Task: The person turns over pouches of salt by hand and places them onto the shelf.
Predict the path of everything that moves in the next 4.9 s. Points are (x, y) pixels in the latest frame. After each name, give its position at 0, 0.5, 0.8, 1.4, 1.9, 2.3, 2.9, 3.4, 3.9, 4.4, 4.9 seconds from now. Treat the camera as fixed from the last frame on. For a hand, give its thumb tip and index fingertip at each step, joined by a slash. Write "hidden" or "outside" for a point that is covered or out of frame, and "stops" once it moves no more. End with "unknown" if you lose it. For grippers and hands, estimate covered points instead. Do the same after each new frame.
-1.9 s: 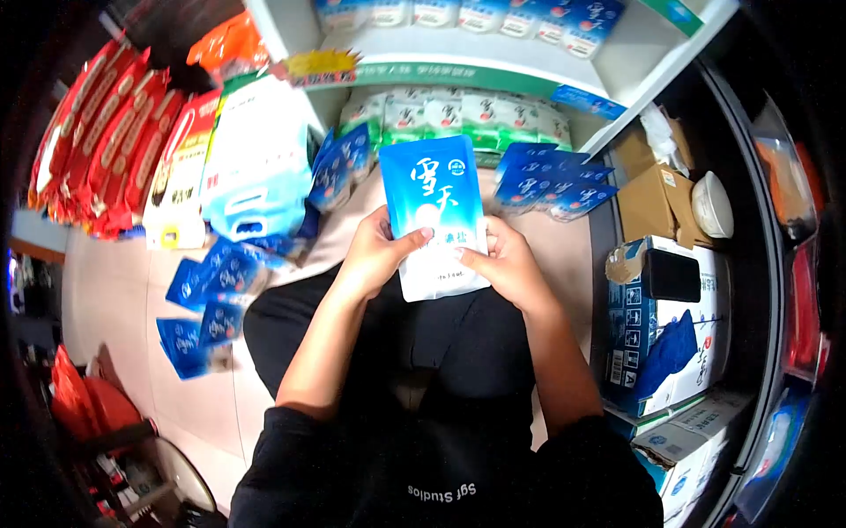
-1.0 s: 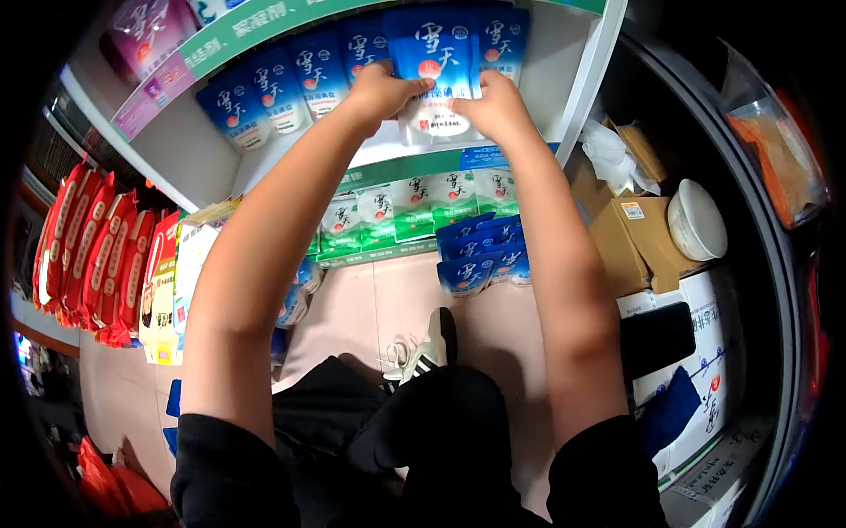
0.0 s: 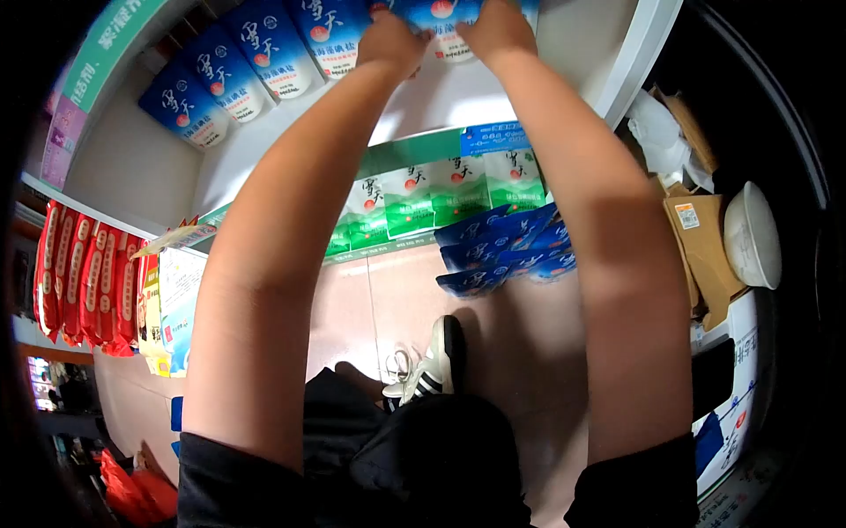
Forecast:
blue and white salt pouch: (446, 21) (443, 4) (409, 18) stops
blue and white salt pouch: (469, 281) (469, 281) (469, 281) (469, 281) (484, 287) (435, 319) (310, 429) (302, 431) (330, 430) (351, 438) (322, 449)
left hand: (432, 31)/(404, 33) (432, 42)/(424, 44) (399, 58)/(399, 47) (440, 315)/(431, 283) (463, 292)/(466, 284) (374, 322)/(386, 313) (246, 421)/(258, 405) (261, 428)/(274, 413) (305, 433)/(316, 417) (328, 449)/(358, 437) (302, 429)/(317, 417)
right hand: (474, 20)/(488, 12) (445, 66)/(439, 51) (443, 29)/(442, 31) (528, 306)/(531, 290) (514, 308)/(523, 284) (479, 361)/(502, 306) (348, 477)/(350, 436) (325, 476)/(329, 448) (323, 453)/(333, 431) (327, 458)/(329, 428) (319, 499)/(292, 474)

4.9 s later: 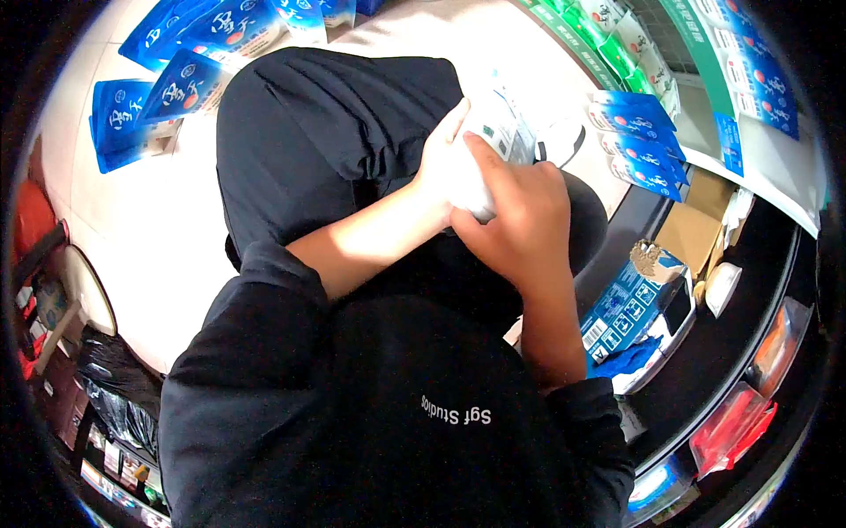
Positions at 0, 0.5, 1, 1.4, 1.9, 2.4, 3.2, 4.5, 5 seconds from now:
blue and white salt pouch: (494, 139) (511, 137) (554, 152) (519, 163) (510, 141) (526, 131) (547, 132) (552, 125) (554, 125)
left hand: (460, 98)/(517, 103) (458, 103)/(508, 111) (479, 113)/(532, 122) (465, 101)/(519, 108) (446, 82)/(527, 99) (459, 89)/(516, 99) (521, 165)/(524, 87) (517, 163)/(518, 85) (515, 160)/(519, 85)
right hand: (471, 202)/(475, 145) (444, 212)/(470, 134) (472, 224)/(492, 143) (487, 177)/(501, 122) (579, 156)/(566, 152) (555, 165)/(534, 159) (577, 166)/(559, 154) (519, 200)/(544, 143) (519, 200)/(544, 142)

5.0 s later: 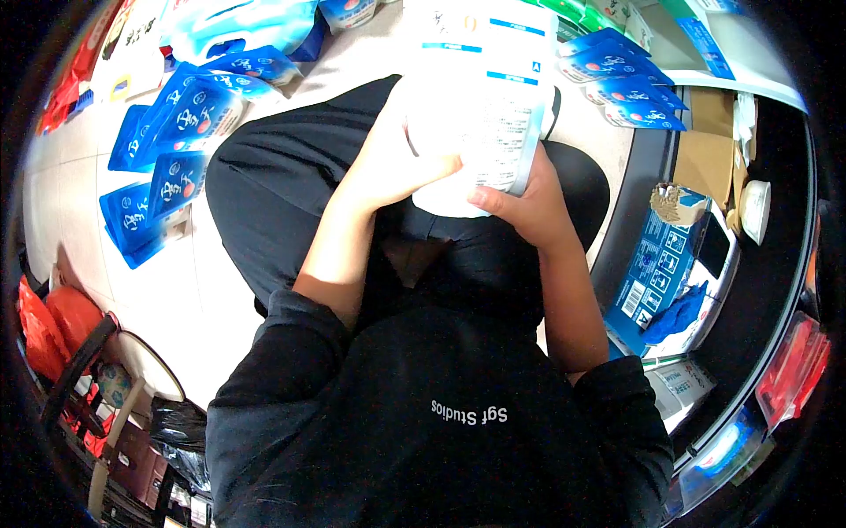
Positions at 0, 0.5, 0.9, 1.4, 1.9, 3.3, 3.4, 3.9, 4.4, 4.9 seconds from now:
blue and white salt pouch: (481, 106) (476, 107) (472, 108) (473, 109) (473, 108) (471, 108) (470, 109) (473, 107) (525, 106) (481, 102)
left hand: (459, 155)/(440, 79) (419, 98)/(435, 70) (409, 94)/(433, 71) (407, 94)/(435, 74) (406, 97)/(436, 80) (400, 93)/(429, 70) (400, 93)/(429, 71) (410, 96)/(431, 73) (444, 127)/(427, 69) (487, 163)/(477, 113)
right hand: (475, 194)/(490, 124) (471, 189)/(489, 126) (521, 140)/(490, 126) (522, 141)/(489, 125) (521, 141)/(488, 129) (516, 151)/(491, 130) (514, 152)/(490, 131) (472, 180)/(496, 124) (507, 182)/(542, 138) (490, 208)/(516, 162)

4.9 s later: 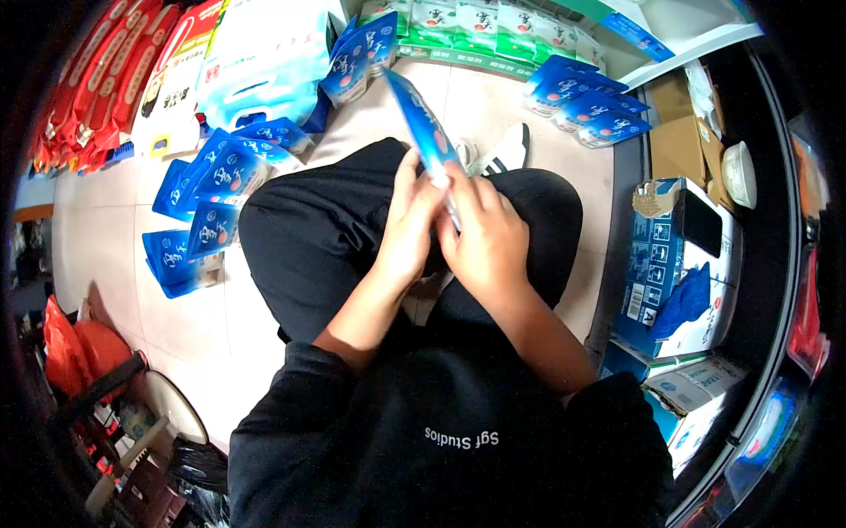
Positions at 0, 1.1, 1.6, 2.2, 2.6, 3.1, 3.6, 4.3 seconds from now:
blue and white salt pouch: (426, 135) (451, 150) (464, 139) (565, 13) outside outside outside outside
left hand: (434, 176)/(430, 146) (404, 162)/(435, 151) (434, 150)/(446, 138) (557, 42)/(535, 18) outside outside outside outside
right hand: (451, 215)/(458, 172) (513, 179)/(484, 179) (495, 188)/(487, 175) (583, 61)/(586, 46) outside outside outside (648, 6)/(641, 5)

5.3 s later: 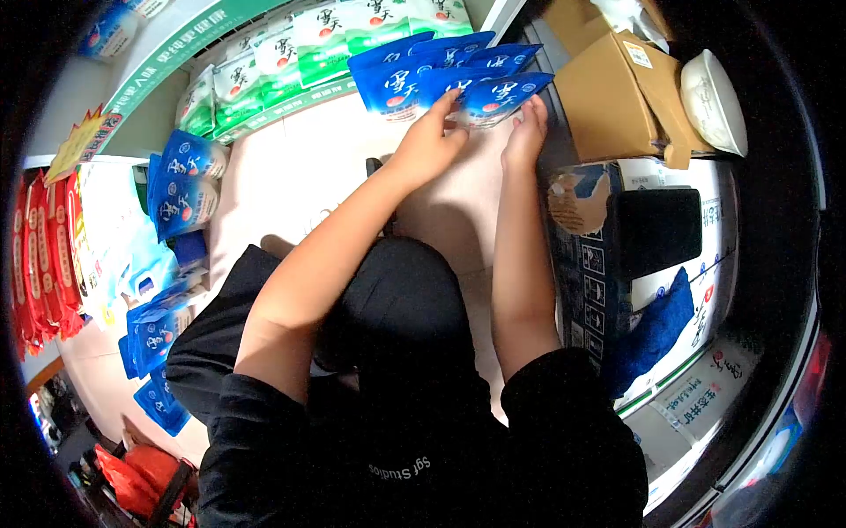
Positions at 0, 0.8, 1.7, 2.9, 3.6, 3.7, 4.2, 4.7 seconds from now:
blue and white salt pouch: (502, 98) (460, 126) (147, 285) (126, 297) (127, 282) (139, 280) (163, 294) (158, 285)
left hand: (464, 132)/(455, 93) (442, 152)/(439, 153) (139, 278)/(154, 253) (121, 292)/(131, 264) (120, 297)/(138, 255) (133, 290)/(152, 249) (178, 282)/(201, 257) (166, 284)/(187, 247)
right hand: (529, 104)/(530, 93) (503, 100)/(494, 90) (146, 260)/(154, 229) (180, 310)/(178, 293) (172, 262)/(172, 246) (173, 254)/(183, 245) (164, 274)/(187, 288) (178, 261)/(192, 264)

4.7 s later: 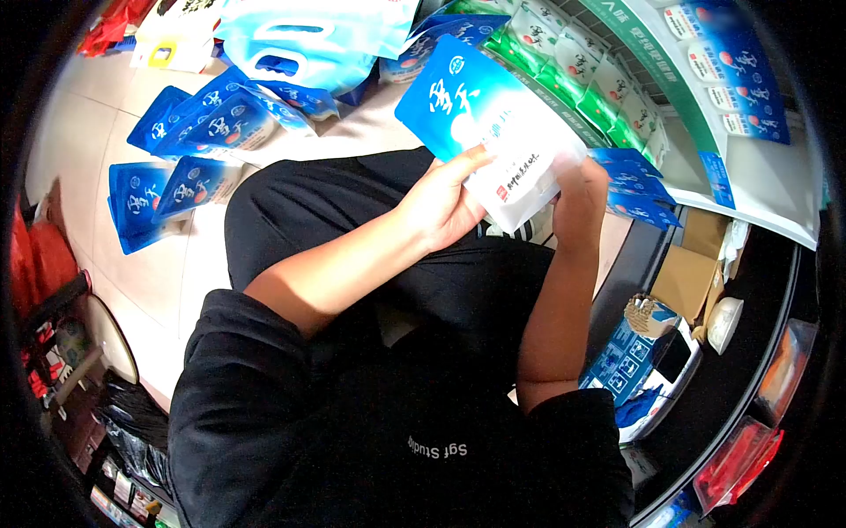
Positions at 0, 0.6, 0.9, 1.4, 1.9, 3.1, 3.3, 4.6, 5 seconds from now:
blue and white salt pouch: (489, 129) (478, 113) (485, 115) (495, 111) (486, 100) (484, 103) (481, 103) (496, 119) (495, 121)
left hand: (491, 138)/(511, 131) (490, 134)/(490, 108) (497, 145)/(495, 113) (499, 148)/(495, 115) (485, 128)/(482, 95) (483, 130)/(480, 93) (480, 129)/(478, 93) (498, 154)/(493, 125) (453, 91)/(483, 111)
right hand: (551, 155)/(532, 161) (526, 172)/(526, 151) (505, 202)/(513, 159) (495, 196)/(504, 154) (526, 160)/(515, 154) (542, 158)/(527, 137) (549, 160)/(529, 138) (499, 182)/(502, 150) (497, 176)/(501, 141)

